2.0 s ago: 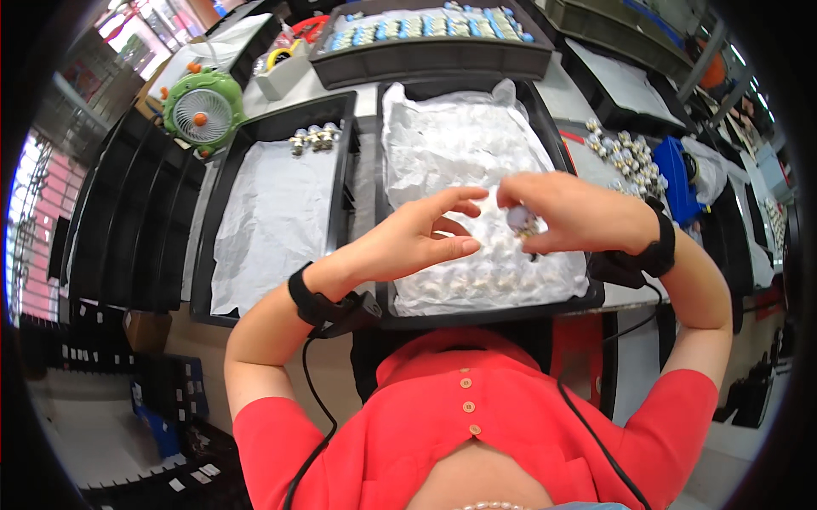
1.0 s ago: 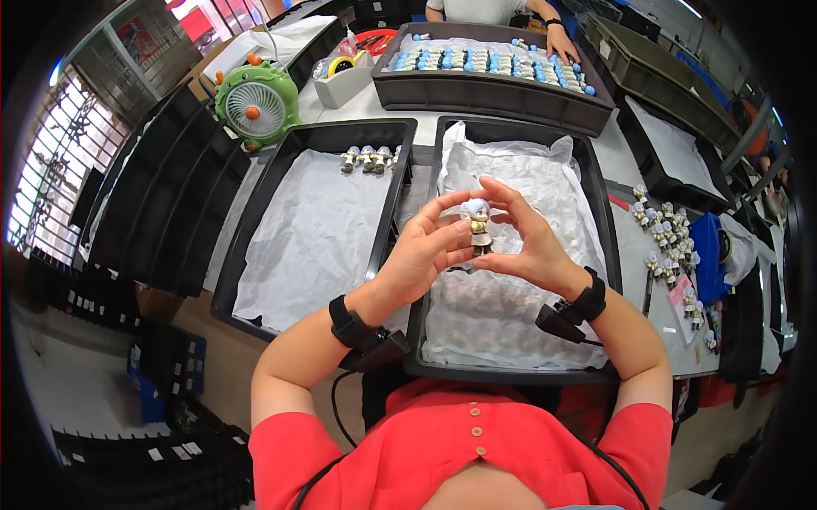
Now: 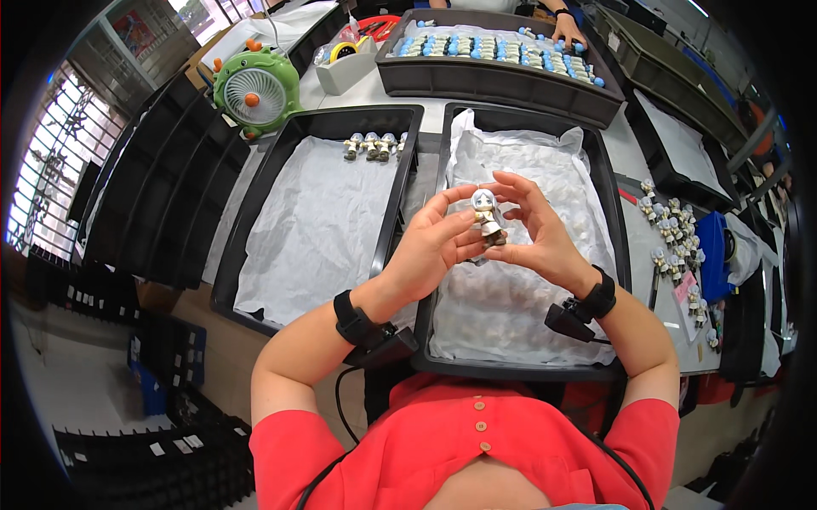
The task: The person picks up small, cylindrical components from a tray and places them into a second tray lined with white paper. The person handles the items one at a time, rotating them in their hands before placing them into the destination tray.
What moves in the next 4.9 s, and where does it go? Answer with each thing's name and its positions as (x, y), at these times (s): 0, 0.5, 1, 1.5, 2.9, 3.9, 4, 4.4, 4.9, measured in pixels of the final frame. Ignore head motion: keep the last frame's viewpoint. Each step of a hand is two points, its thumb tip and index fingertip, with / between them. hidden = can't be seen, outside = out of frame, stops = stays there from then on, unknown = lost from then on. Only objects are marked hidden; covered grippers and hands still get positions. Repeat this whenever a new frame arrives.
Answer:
small white-haired figurine: (486, 217) (487, 237) (486, 221) (485, 223) (487, 221) (340, 144) (343, 145) (347, 147) (339, 147)
left hand: (470, 206)/(476, 191) (490, 228)/(506, 216) (467, 199)/(499, 196) (467, 202)/(499, 200) (472, 206)/(502, 201) (341, 141)/(333, 138) (343, 143)/(336, 141) (346, 142)/(338, 138) (365, 246)/(374, 210)
right hand: (492, 253)/(496, 173) (480, 272)/(486, 194) (485, 261)/(496, 172) (487, 265)/(494, 175) (488, 260)/(488, 187) (495, 235)/(494, 181) (495, 236)/(494, 182) (495, 234)/(494, 182) (561, 228)/(560, 194)

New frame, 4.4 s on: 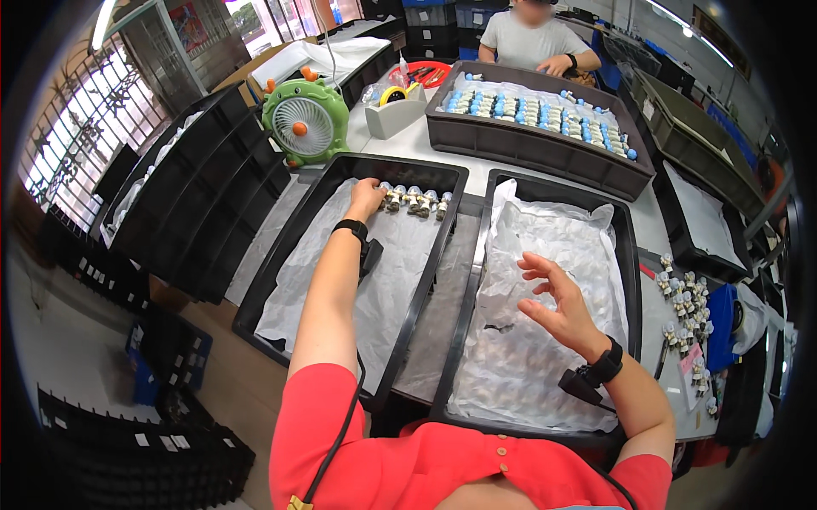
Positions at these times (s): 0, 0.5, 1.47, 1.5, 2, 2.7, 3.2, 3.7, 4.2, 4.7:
white tissue paper sheet: (541, 309) (541, 309) (541, 309) (541, 309) (547, 310) (532, 339) (758, 237) (742, 289) (743, 297) (746, 318)
left hand: (385, 189)/(376, 183) (398, 302)/(410, 267) (408, 373)/(417, 336) (409, 373)/(418, 335) (490, 310)/(492, 276) (538, 351)/(572, 283) (430, 314)/(433, 260) (406, 348)/(403, 304) (483, 352)/(505, 323) (496, 267)/(508, 254)
right hand: (521, 305)/(527, 256) (583, 309)/(587, 278) unknown

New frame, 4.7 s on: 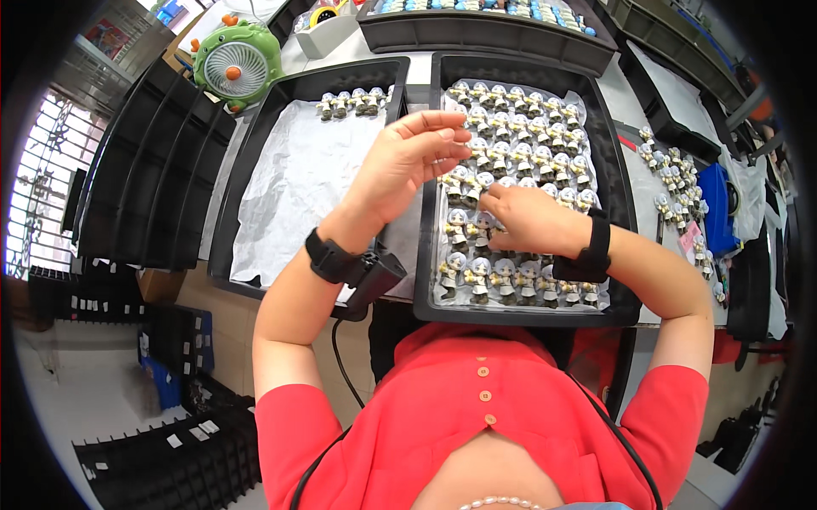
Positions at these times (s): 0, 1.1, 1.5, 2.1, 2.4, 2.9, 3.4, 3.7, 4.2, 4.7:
small white-haired figurine: (484, 227) (486, 207) (485, 179) (472, 163) (473, 163) (451, 176) (441, 168) (443, 165) (443, 164) (322, 89)
small white-haired figurine: hidden (508, 200) (510, 178) (501, 169) (502, 169) (495, 184) (499, 178) (495, 184) (493, 190) (500, 175)
left hand: (451, 133)/(463, 121) (488, 193)/(483, 158) (488, 194)/(481, 144) (476, 175)/(470, 134) (476, 174)/(468, 132) (436, 132)/(472, 143) (408, 125)/(454, 137) (410, 127)/(451, 132) (439, 149)/(451, 129) (328, 82)/(326, 74)
right hand: (498, 242)/(493, 212) (501, 224)/(483, 184) (495, 199)/(486, 155) (488, 193)/(483, 149) (489, 190)/(483, 147) (488, 208)/(470, 152) (490, 203)/(477, 150) (487, 205)/(476, 163) (484, 214)/(473, 173) (491, 192)/(487, 161)

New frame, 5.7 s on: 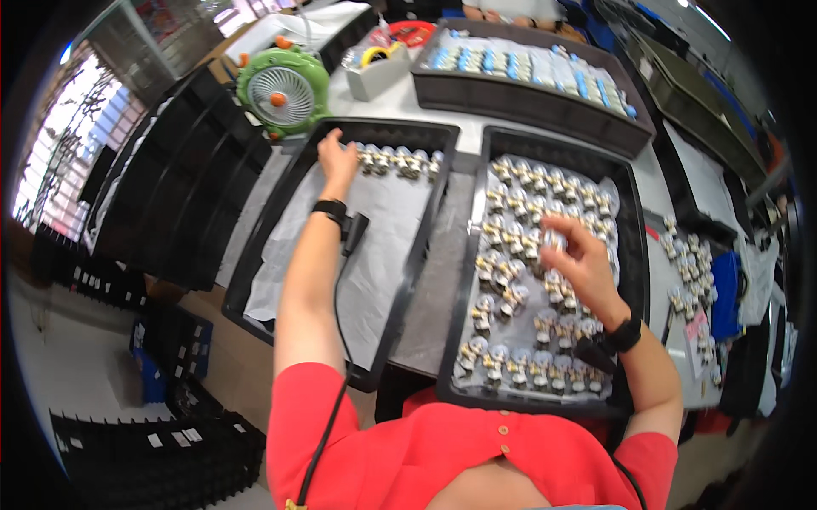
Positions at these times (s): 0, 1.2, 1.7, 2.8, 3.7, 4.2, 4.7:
small white-haired figurine: (553, 245) (667, 222) (579, 266) (536, 260) (531, 258) (529, 259) (534, 266)
left hand: (359, 143)/(345, 129) (431, 307)/(437, 282) (548, 292)/(563, 233) (528, 266)/(525, 219) (514, 243)/(515, 222) (510, 240)/(515, 226) (533, 274)/(530, 236)
right hand: (548, 250)/(550, 224) (674, 200)/(666, 178) (562, 253)/(564, 199) (522, 291)/(538, 222) (520, 291)/(536, 219) (521, 291)/(535, 219) (516, 293)/(534, 234)

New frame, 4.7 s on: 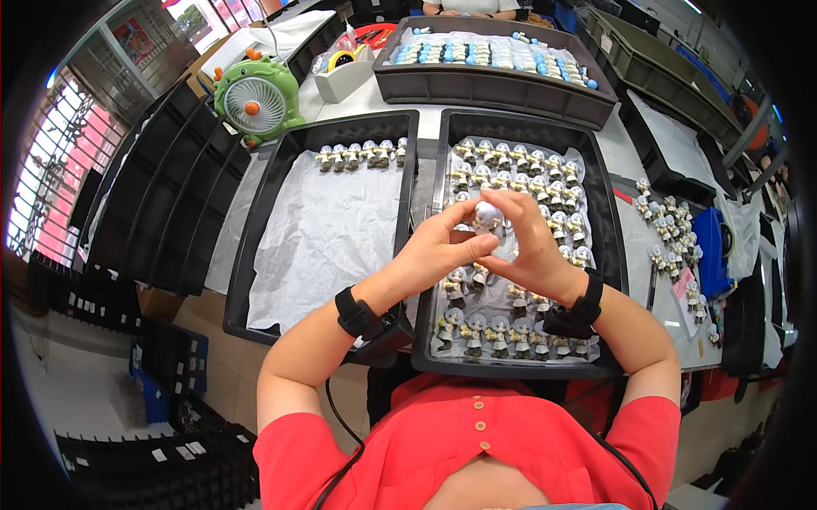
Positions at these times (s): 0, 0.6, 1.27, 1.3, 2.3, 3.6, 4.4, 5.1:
small white-haired figurine: (486, 222) (475, 236) (488, 218) (487, 216) (313, 156) (307, 161) stops
small white-haired figurine: (479, 275) (479, 275) (479, 275) (479, 275) (479, 275) hidden (483, 228) (478, 228)
left hand: (492, 234)/(488, 203) (474, 239)/(494, 188) (471, 206)/(492, 186) (474, 211)/(492, 185) (309, 158)/(305, 153) (510, 272)/(523, 251) (488, 242)/(489, 202) (489, 242)/(488, 202)
right hand: (481, 258)/(485, 193) (474, 273)/(484, 191) (481, 258)/(490, 189) (481, 259)/(489, 188) (498, 239)/(493, 193) (481, 292)/(473, 251) (492, 260)/(486, 190) (487, 261)/(487, 187)

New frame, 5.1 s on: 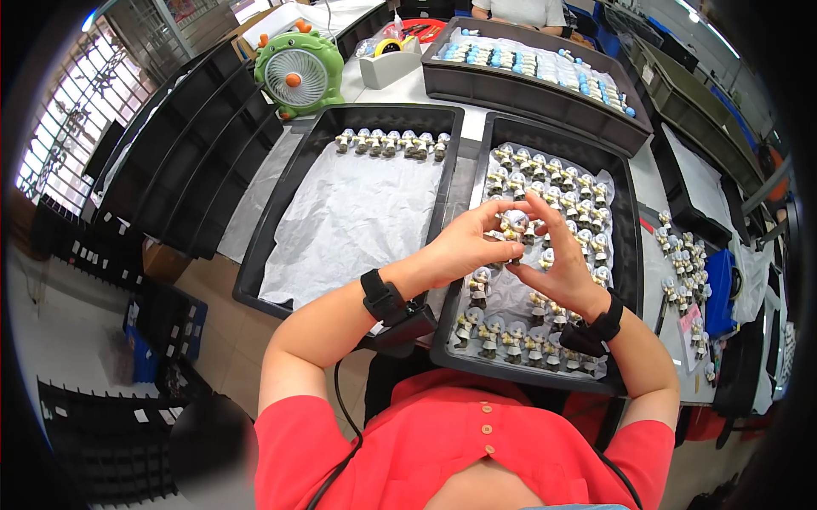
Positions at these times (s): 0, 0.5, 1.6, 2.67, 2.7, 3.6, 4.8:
left hand: (522, 247)/(524, 208) (522, 248)/(526, 207) (514, 227)/(520, 207) (517, 216)/(542, 207) (517, 216)/(543, 207) (509, 207)/(535, 203) (520, 235)/(520, 197)
right hand: (514, 265)/(528, 193) (515, 266)/(531, 193) (517, 264)/(542, 185) (507, 272)/(545, 191) (507, 272)/(545, 190) (508, 269)/(542, 191) (514, 260)/(525, 201)

